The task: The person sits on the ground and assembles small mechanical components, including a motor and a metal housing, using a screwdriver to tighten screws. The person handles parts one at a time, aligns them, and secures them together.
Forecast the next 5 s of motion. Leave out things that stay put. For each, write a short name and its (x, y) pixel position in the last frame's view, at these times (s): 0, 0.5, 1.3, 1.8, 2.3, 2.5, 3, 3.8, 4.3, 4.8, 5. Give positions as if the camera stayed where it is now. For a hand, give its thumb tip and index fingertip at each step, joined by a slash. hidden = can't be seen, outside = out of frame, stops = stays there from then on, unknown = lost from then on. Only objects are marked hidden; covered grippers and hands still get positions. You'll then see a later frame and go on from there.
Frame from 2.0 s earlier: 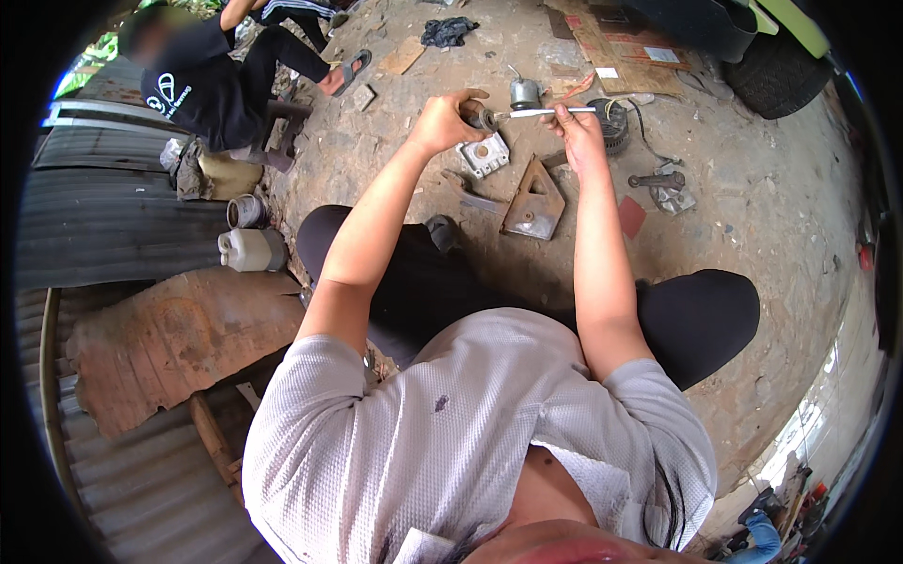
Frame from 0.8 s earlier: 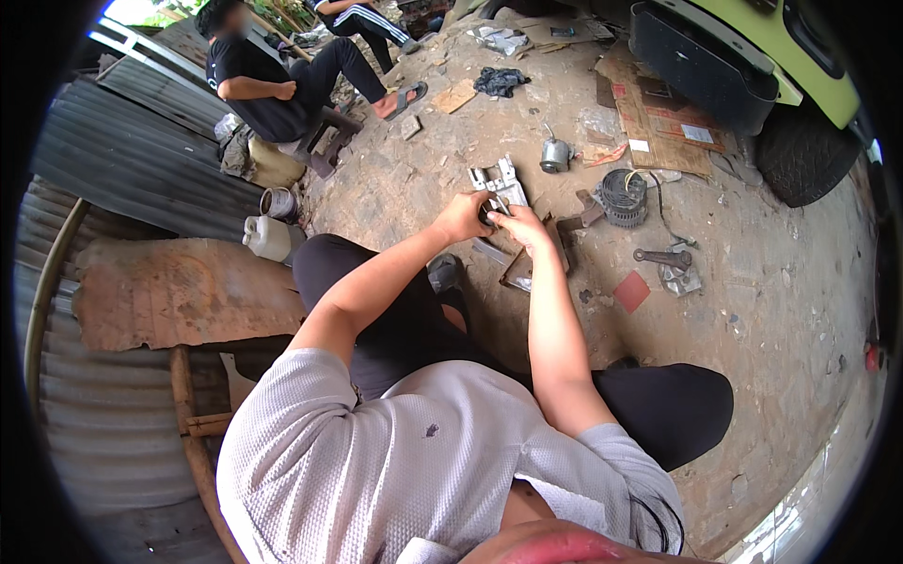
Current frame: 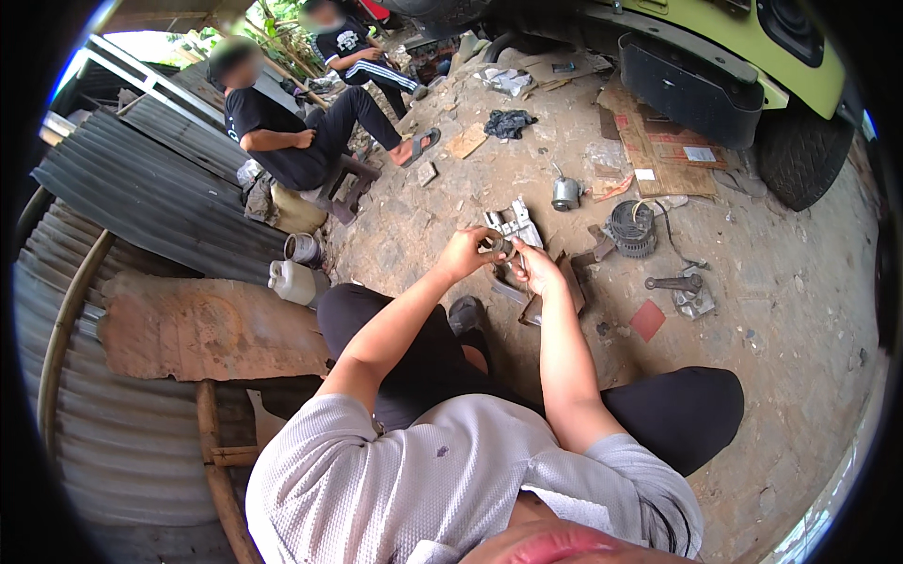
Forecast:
slim silver screwdriver: (516, 251) (564, 255) (618, 271) (615, 270) (616, 270) (614, 269) (558, 235) (601, 277) (608, 291) (613, 289) (585, 274)
small dark cylindrical metal part: (495, 247) (536, 260) (560, 284) stops
silver cast metal housing: (515, 226) (515, 226) (515, 226) (515, 226) (515, 226) (515, 226) (515, 226) (515, 226) (512, 229) (520, 231) (496, 224)
left hand: (503, 261)/(497, 240) (538, 274)/(538, 253) (556, 289)/(561, 272) (555, 287)/(557, 275) (556, 295)/(560, 276) (539, 296)/(548, 275) (456, 243)/(459, 217) (502, 256)/(489, 245) (493, 245)/(489, 243) (510, 230)/(500, 238) (497, 220)/(492, 220)
right hand: (514, 239)/(511, 251) (555, 251)/(556, 262) (606, 267)/(604, 271) (605, 265)/(602, 270) (604, 265)/(601, 269) (600, 267)/(598, 272) (548, 235)/(548, 241) (598, 260)/(594, 263) (604, 274)/(601, 277) (614, 273)/(611, 275) (598, 265)/(595, 265)

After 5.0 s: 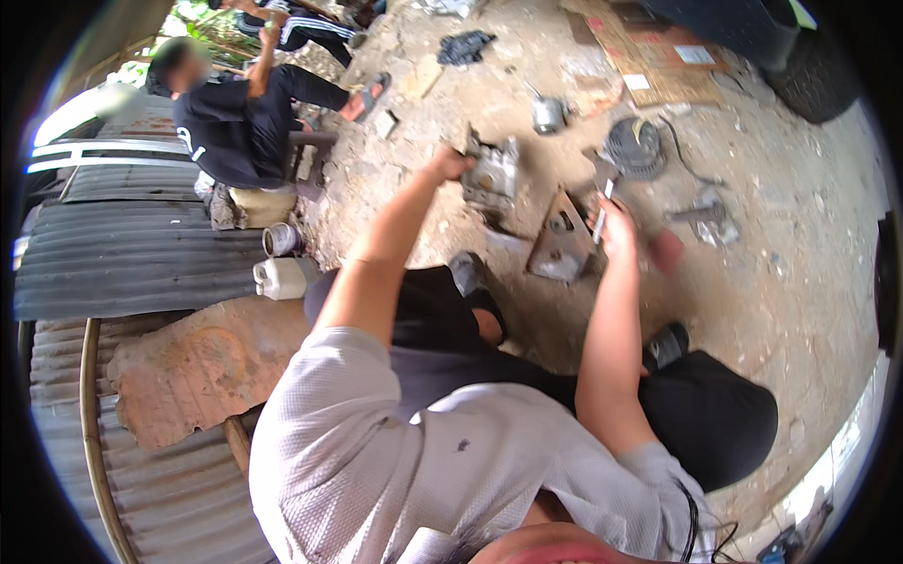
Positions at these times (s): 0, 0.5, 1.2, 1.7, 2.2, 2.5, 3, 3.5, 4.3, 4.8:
slim silver screwdriver: (602, 211) (615, 207) (564, 184) (561, 191) (564, 183) (568, 189) (554, 193) (577, 182) (555, 192) (566, 186)
silver cast metal housing: (491, 172) (530, 225) (491, 258) (508, 243) (508, 240) (510, 238) (510, 243) (514, 243) stops
left hand: (494, 160)/(489, 160) (512, 204)/(510, 201) (476, 239)/(466, 230) (484, 236)/(481, 224) (486, 229)/(481, 220) (488, 225)/(483, 217) (484, 223)/(485, 221) (487, 222)/(490, 222) (493, 233)/(494, 231) (495, 228)/(494, 228)
right hand: (616, 200)/(613, 200) (608, 193)/(613, 196) (553, 182)/(557, 176) (562, 185)/(564, 183) (558, 183)/(561, 181) (556, 185)/(559, 182) (556, 185)/(554, 185) (567, 181)/(566, 178) stops

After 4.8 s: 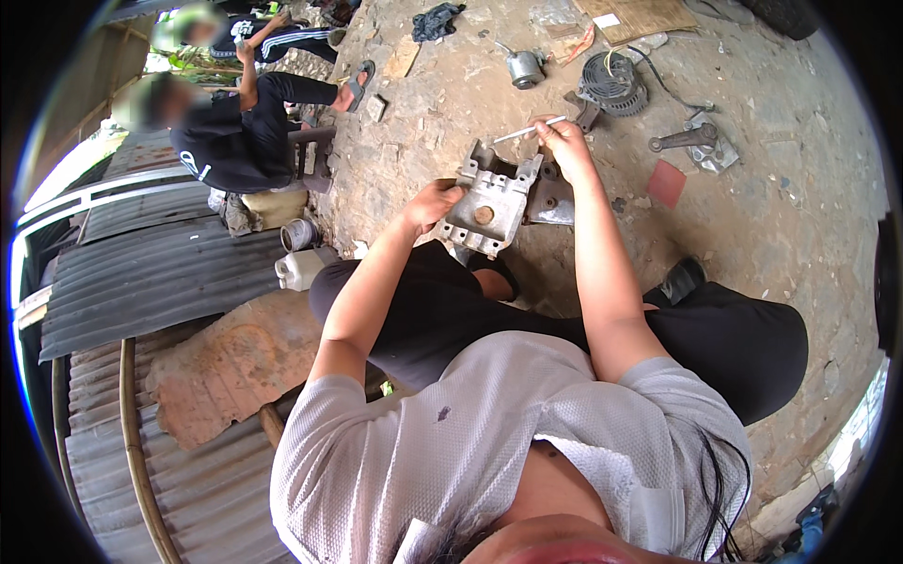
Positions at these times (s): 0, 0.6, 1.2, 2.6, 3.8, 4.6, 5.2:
slim silver screwdriver: (528, 130) (547, 123) (536, 130) (687, 85) (695, 96) (604, 52) (533, 174)
silver cast metal housing: (490, 202) (484, 185) (493, 192) (537, 155) (631, 187) stops
left hand: (467, 186)/(469, 187) (464, 192)/(466, 172) (468, 191)/(480, 173) (509, 145)/(507, 142) (620, 194)/(602, 183) (450, 154)/(441, 128) (456, 149)/(450, 120)
right hand: (534, 124)/(528, 123) (560, 110)/(553, 113) (542, 115)/(540, 118) (707, 78)/(694, 78) (712, 91)/(704, 91) (597, 47)/(597, 51) (532, 178)/(540, 172)

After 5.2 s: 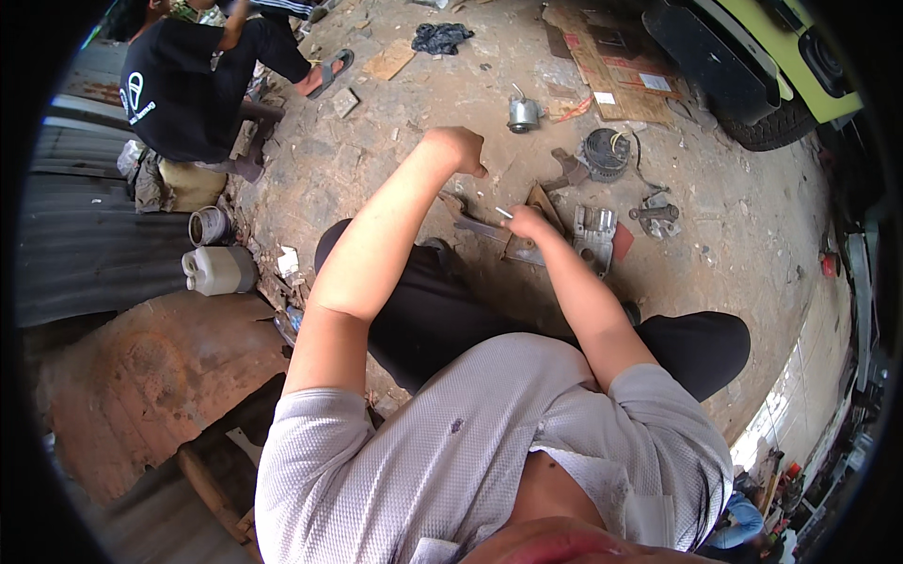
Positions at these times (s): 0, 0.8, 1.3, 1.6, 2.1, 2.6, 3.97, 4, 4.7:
slim silver screwdriver: (506, 214) (471, 225) (488, 218) (545, 192) (537, 219) (525, 209) (566, 189) (567, 185) (560, 190)
rusty triangular bracket with pedal arm: (532, 230) (534, 227) (535, 222) (515, 195) (505, 196) (510, 218) (508, 212) (509, 212) (493, 221)
left hand: (481, 178)/(473, 147) (460, 172)/(457, 141) (460, 165)/(457, 133) (468, 169)/(462, 138) (465, 183)/(462, 151) (500, 203)/(487, 178) (481, 171)/(480, 164) (483, 174)/(484, 167) (522, 184)/(484, 164)
right hand: (507, 218)/(512, 214) (480, 238)/(482, 228) (497, 236)/(495, 222) (519, 208)/(521, 195) (519, 227)/(520, 215) (520, 220)/(516, 214) (572, 179)/(570, 186) (568, 178)/(565, 185) (557, 178)/(563, 181)

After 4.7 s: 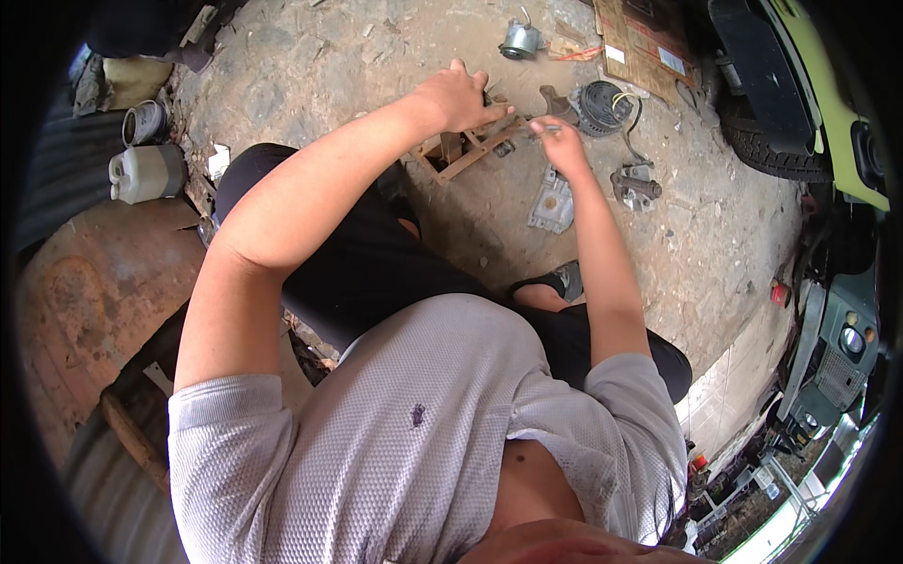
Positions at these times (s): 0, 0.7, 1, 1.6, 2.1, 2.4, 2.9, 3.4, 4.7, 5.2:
slim silver screwdriver: (543, 128) (573, 128) (547, 158) (493, 137) (486, 141) (469, 153) (452, 174) (516, 180) (501, 146) (536, 144)
rusty triangular bracket with pedal arm: (466, 145) (468, 145) (468, 142) (461, 136) (464, 136) (484, 153) (479, 159) (477, 162) (466, 182) (476, 185)
left hand: (510, 111)/(469, 78) (499, 98)/(485, 77) (494, 112)/(476, 78) (472, 119)/(452, 75) (410, 112)/(418, 78) (413, 107)/(419, 77) (480, 177)/(480, 127) (473, 173)/(488, 117) (453, 162)/(504, 156) (481, 181)/(512, 157)
right hand: (545, 116)/(549, 120) (574, 118)/(568, 124) (548, 130)/(537, 141) (480, 131)/(481, 140) (477, 139)/(480, 149) (464, 151)/(470, 158) (450, 175)/(460, 177) (512, 199)/(519, 196) (501, 153)/(502, 148) (521, 135)/(525, 145)

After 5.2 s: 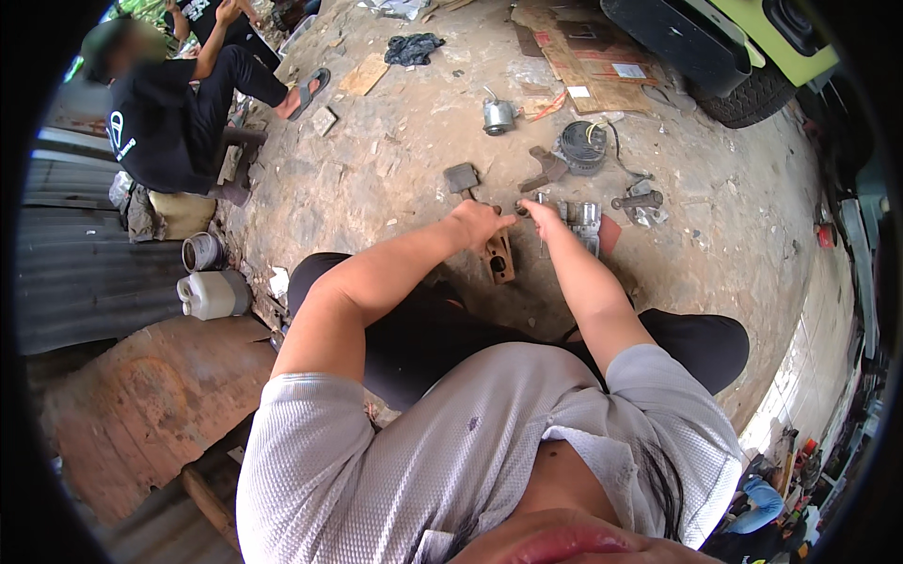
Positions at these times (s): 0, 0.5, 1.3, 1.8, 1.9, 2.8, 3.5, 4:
slim silver screwdriver: (539, 202) (568, 178) (605, 159) (621, 170) (629, 168) (608, 149) (605, 154) (603, 158)
small dark cylindrical metal part: (523, 209) (549, 180) (511, 155) (531, 126) (534, 121) (547, 130) (543, 131) (549, 143)
left hand: (495, 249)/(515, 220) (512, 172)/(501, 161) (508, 151)/(502, 137) (531, 126)/(528, 123) (530, 122)/(529, 120) (528, 129)/(534, 128) (536, 152)/(535, 131) (535, 154)/(539, 140)
right hand: (523, 199)/(531, 206) (547, 174)/(552, 181) (587, 153)/(580, 153) (617, 165)/(613, 170) (617, 162)/(614, 166) (614, 152)/(602, 145) (612, 149)/(598, 149) (598, 159)/(589, 157)

